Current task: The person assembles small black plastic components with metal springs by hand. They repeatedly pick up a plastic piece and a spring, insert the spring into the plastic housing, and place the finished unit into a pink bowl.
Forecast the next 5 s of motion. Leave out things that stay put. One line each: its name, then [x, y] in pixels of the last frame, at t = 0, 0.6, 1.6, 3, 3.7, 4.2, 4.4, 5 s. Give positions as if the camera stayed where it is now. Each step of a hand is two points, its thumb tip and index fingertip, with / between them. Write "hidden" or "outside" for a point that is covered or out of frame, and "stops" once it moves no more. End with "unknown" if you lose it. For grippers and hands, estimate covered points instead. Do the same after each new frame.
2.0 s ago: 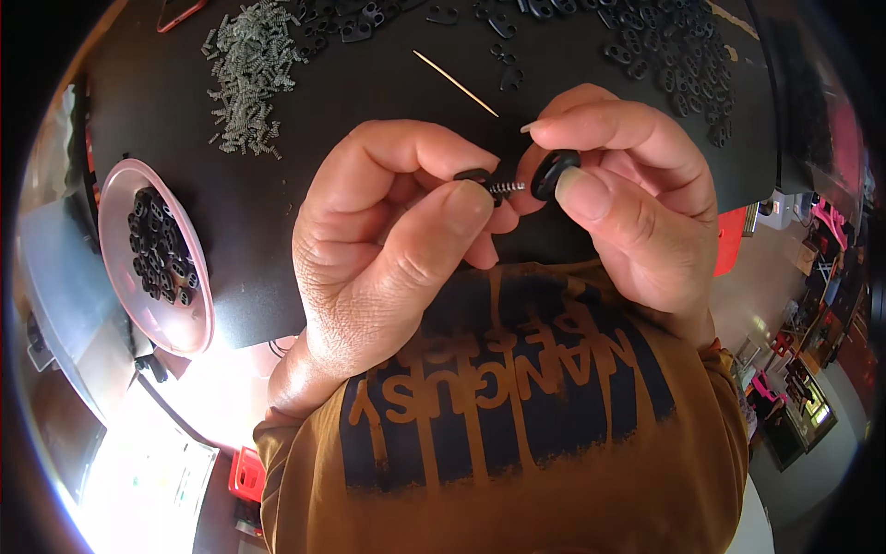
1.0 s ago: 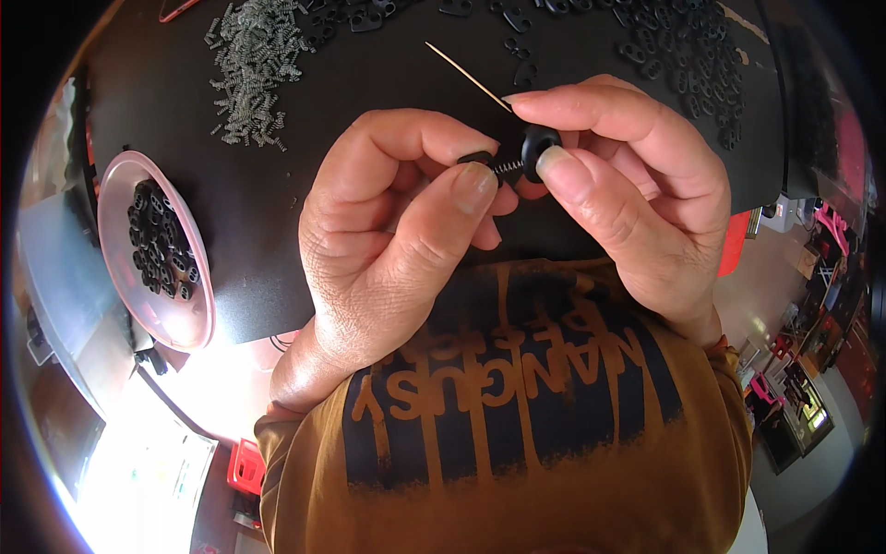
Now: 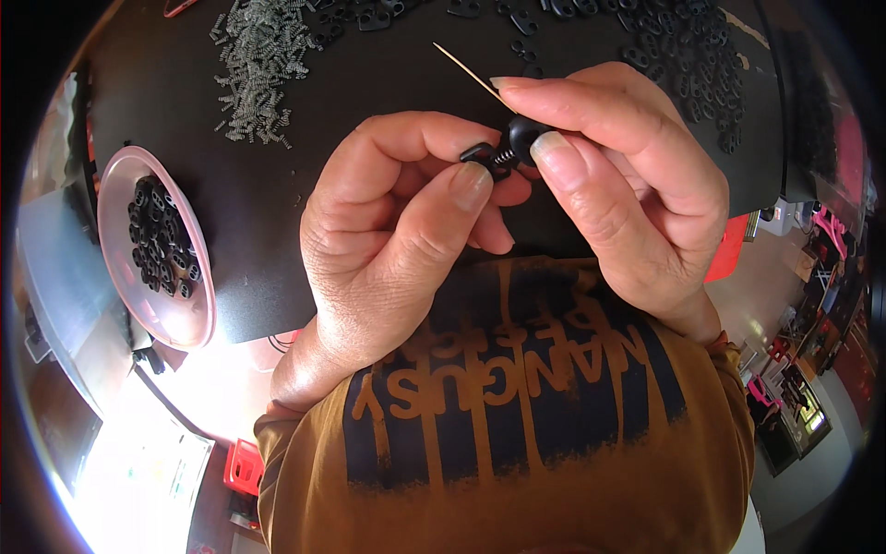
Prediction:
black plastic cord-lock plunger: [480, 157] [479, 159] [483, 161] [496, 153] [411, 179] hidden hidden hidden
small metal spring: [504, 158] [510, 155] [492, 132] hidden hidden hidden hidden hidden
black oval plastic housing: [527, 140] [508, 148] [490, 130] [511, 149] [420, 179] hidden hidden hidden
left hand: [472, 171]/[477, 136] [474, 174]/[473, 124] [483, 187]/[457, 83] [488, 181]/[487, 121] [402, 197]/[407, 148] [136, 264]/[124, 234] [118, 316]/[95, 298] [496, 34]/[512, 17]
right hand: [562, 154]/[516, 94] [555, 166]/[515, 113] [521, 186]/[481, 94] [531, 168]/[495, 98] [529, 205]/[503, 174] [520, 222]/[499, 203] [508, 237]/[485, 220] [513, 237]/[492, 219]

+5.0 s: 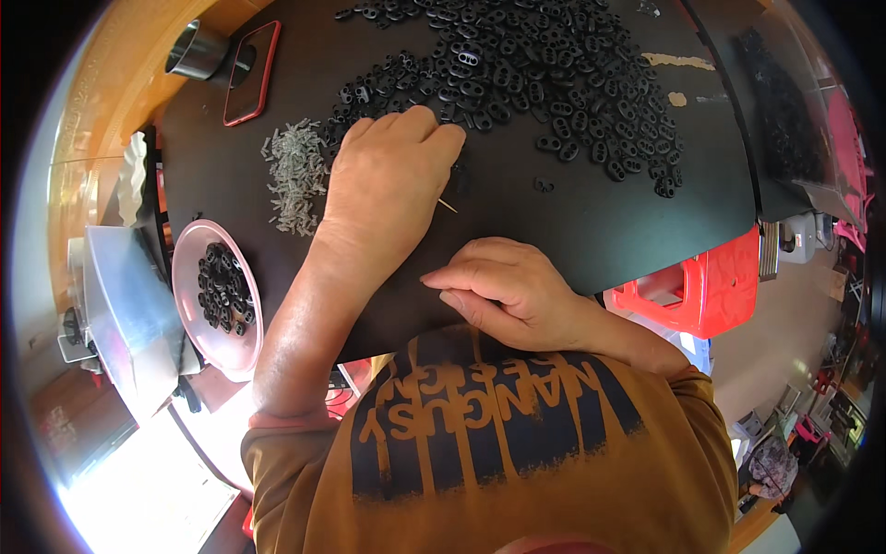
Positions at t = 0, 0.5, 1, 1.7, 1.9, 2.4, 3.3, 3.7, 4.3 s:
black plastic cord-lock plunger: hidden hidden [412, 245] [404, 285] hidden hidden hidden [387, 301] [361, 271]
small metal spring: hidden hidden hidden hidden hidden [326, 234] [353, 225] [352, 229] hidden
left hand: [439, 156]/[447, 141] [445, 124]/[448, 115] [396, 251]/[406, 218] [392, 291]/[384, 274] [381, 312]/[376, 299] [387, 316]/[382, 300] [392, 313]/[387, 297] [382, 311]/[377, 297] [353, 276]/[355, 253]
right hand: [456, 298]/[439, 286] [455, 300]/[443, 291] [466, 280]/[450, 267] [417, 287]/[409, 278] [384, 252]/[371, 242] [367, 254]/[343, 236] [365, 219]/[374, 215] [367, 224]/[371, 221] [392, 267]/[380, 240]

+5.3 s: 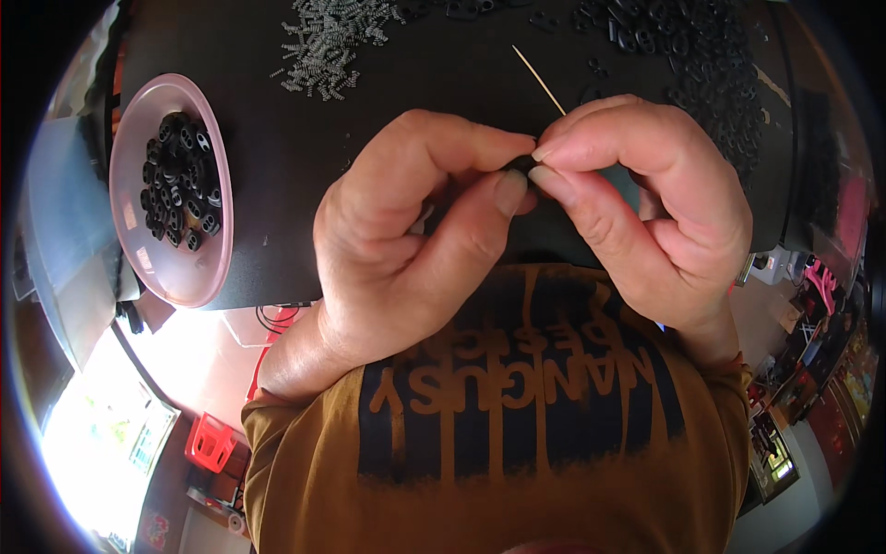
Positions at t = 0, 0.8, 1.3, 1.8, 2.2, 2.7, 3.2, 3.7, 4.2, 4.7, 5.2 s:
black plastic cord-lock plunger: [521, 166] [487, 171] [489, 170] [487, 174] [539, 154] [541, 145] stops
small metal spring: hidden hidden [505, 177] [505, 182] [563, 165] [567, 157] [573, 154] [577, 155] [570, 153] [564, 153] [570, 143]
black oval plastic housing: hidden hidden [682, 95] [690, 102] [665, 116] [623, 146] [614, 144] [609, 149] [600, 152] [593, 152] [578, 141]
left hand: [501, 190]/[509, 148] [480, 188]/[490, 158] [483, 180]/[487, 151] [481, 184]/[485, 155] [531, 165]/[532, 116] [538, 155]/[538, 115] [545, 151]/[544, 113] [545, 158]/[548, 115] [539, 154]/[539, 113] [539, 160]/[538, 118] [552, 166]/[541, 100]
right hand: [564, 178]/[558, 141] [521, 188]/[544, 191] [685, 107]/[694, 97] [685, 111]/[698, 97] [706, 110]/[647, 70] [645, 162]/[623, 111] [638, 177]/[628, 138] [618, 191]/[620, 121] [603, 195]/[613, 128] [596, 192]/[603, 128] [606, 166]/[578, 115]

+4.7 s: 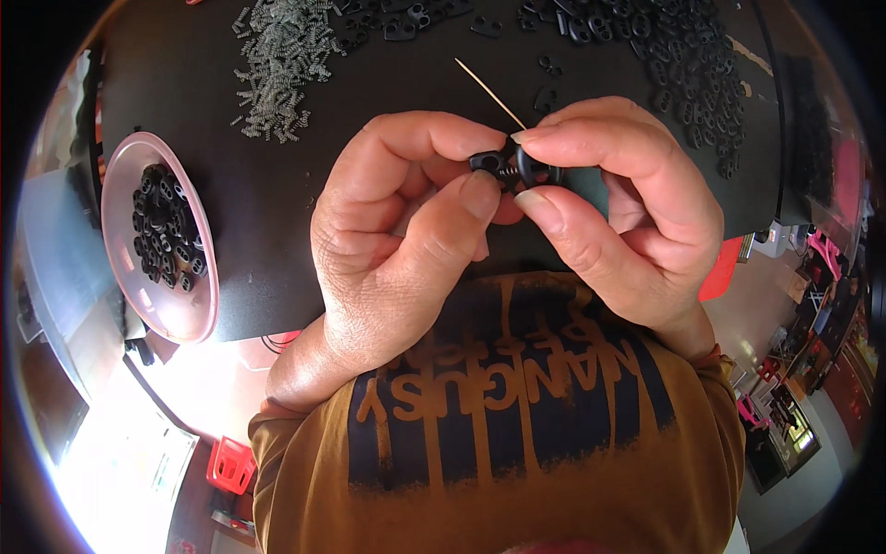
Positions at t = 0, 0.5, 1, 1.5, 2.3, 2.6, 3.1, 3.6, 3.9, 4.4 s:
black plastic cord-lock plunger: [489, 165] [490, 163] [497, 164] [507, 187] [497, 176] [487, 165] [488, 167] [489, 166] [497, 169] [505, 168]
small metal spring: [508, 170] [513, 159] [518, 148] [518, 156] [519, 165] [517, 161] [513, 155] [509, 150] [509, 143] [510, 138]
black oval plastic housing: [536, 166] [516, 158] [518, 148] [517, 157] [514, 163] [506, 150] [505, 148] [501, 148] [509, 143] [510, 139]
left hand: [481, 182]/[478, 137] [494, 187]/[482, 116] [497, 191]/[477, 112] [505, 219]/[470, 120] [495, 196]/[477, 121] [486, 197]/[462, 119] [490, 200]/[464, 116] [495, 196]/[467, 108] [479, 190]/[473, 103] [481, 190]/[485, 104]
right hand: [548, 206]/[540, 140] [551, 180]/[512, 131] [540, 184]/[525, 117] [543, 218]/[508, 119] [534, 186]/[510, 128] [533, 175]/[510, 119] [537, 174]/[509, 109] [535, 173]/[509, 113] [527, 202]/[504, 108] [535, 198]/[505, 101]

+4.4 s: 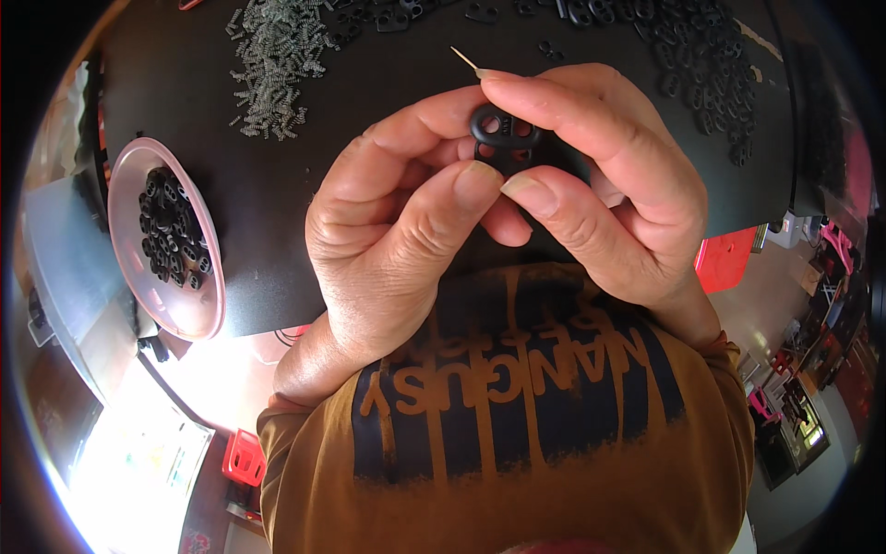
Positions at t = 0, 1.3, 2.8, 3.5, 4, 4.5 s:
black plastic cord-lock plunger: [501, 158] [530, 155] hidden hidden hidden hidden
black oval plastic housing: [505, 127] [547, 160] hidden hidden hidden hidden
black plastic cord-lock plunger: hidden hidden [512, 20] [473, 174] [379, 238] [390, 240]
left hand: [475, 181]/[479, 92] [509, 174]/[523, 118] [496, 29]/[500, 8] [454, 200]/[462, 153] [374, 252]/[372, 227] [378, 257]/[375, 235]
right hand: [534, 189]/[498, 88] [547, 186]/[528, 121] [502, 255]/[485, 230] [484, 196]/[485, 172] [374, 145]/[315, 138] [401, 138]/[373, 131]

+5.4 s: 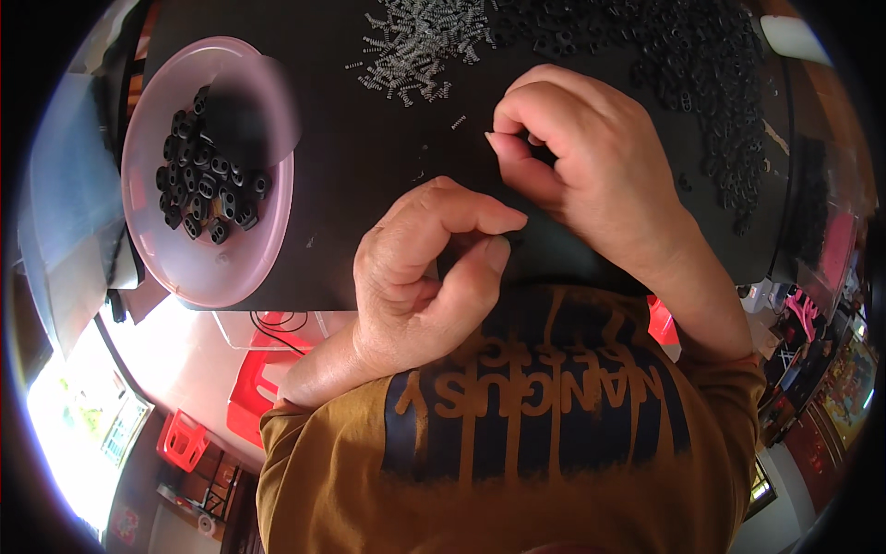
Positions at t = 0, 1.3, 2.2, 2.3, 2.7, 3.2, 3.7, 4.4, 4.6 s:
black plastic cord-lock plunger: [509, 237] [553, 198] [513, 181] [518, 179] [536, 174] [538, 176] [542, 180] [612, 191] [622, 193]
small metal spring: [489, 134] [572, 212] [556, 193] [554, 191] [548, 183] [549, 185] [553, 191] [623, 204] [633, 205]
black oval plastic housing: hidden hidden hidden hidden hidden [701, 162] [701, 169] [685, 200] [674, 196]
left hand: [484, 247]/[505, 223] [534, 211]/[543, 178] [508, 191]/[511, 168] [513, 190]/[515, 164] [528, 175]/[536, 149] [530, 177]/[538, 152] [533, 182]/[541, 156] [606, 187]/[613, 154] [615, 193]/[624, 163]
right hand: [521, 138]/[524, 134] [593, 224]/[600, 186] [562, 199]/[583, 195] [564, 195]/[587, 191] [697, 181]/[708, 177] [710, 177]/[710, 163] [708, 179]/[713, 171] [702, 205]/[676, 161] [700, 203]/[669, 155]

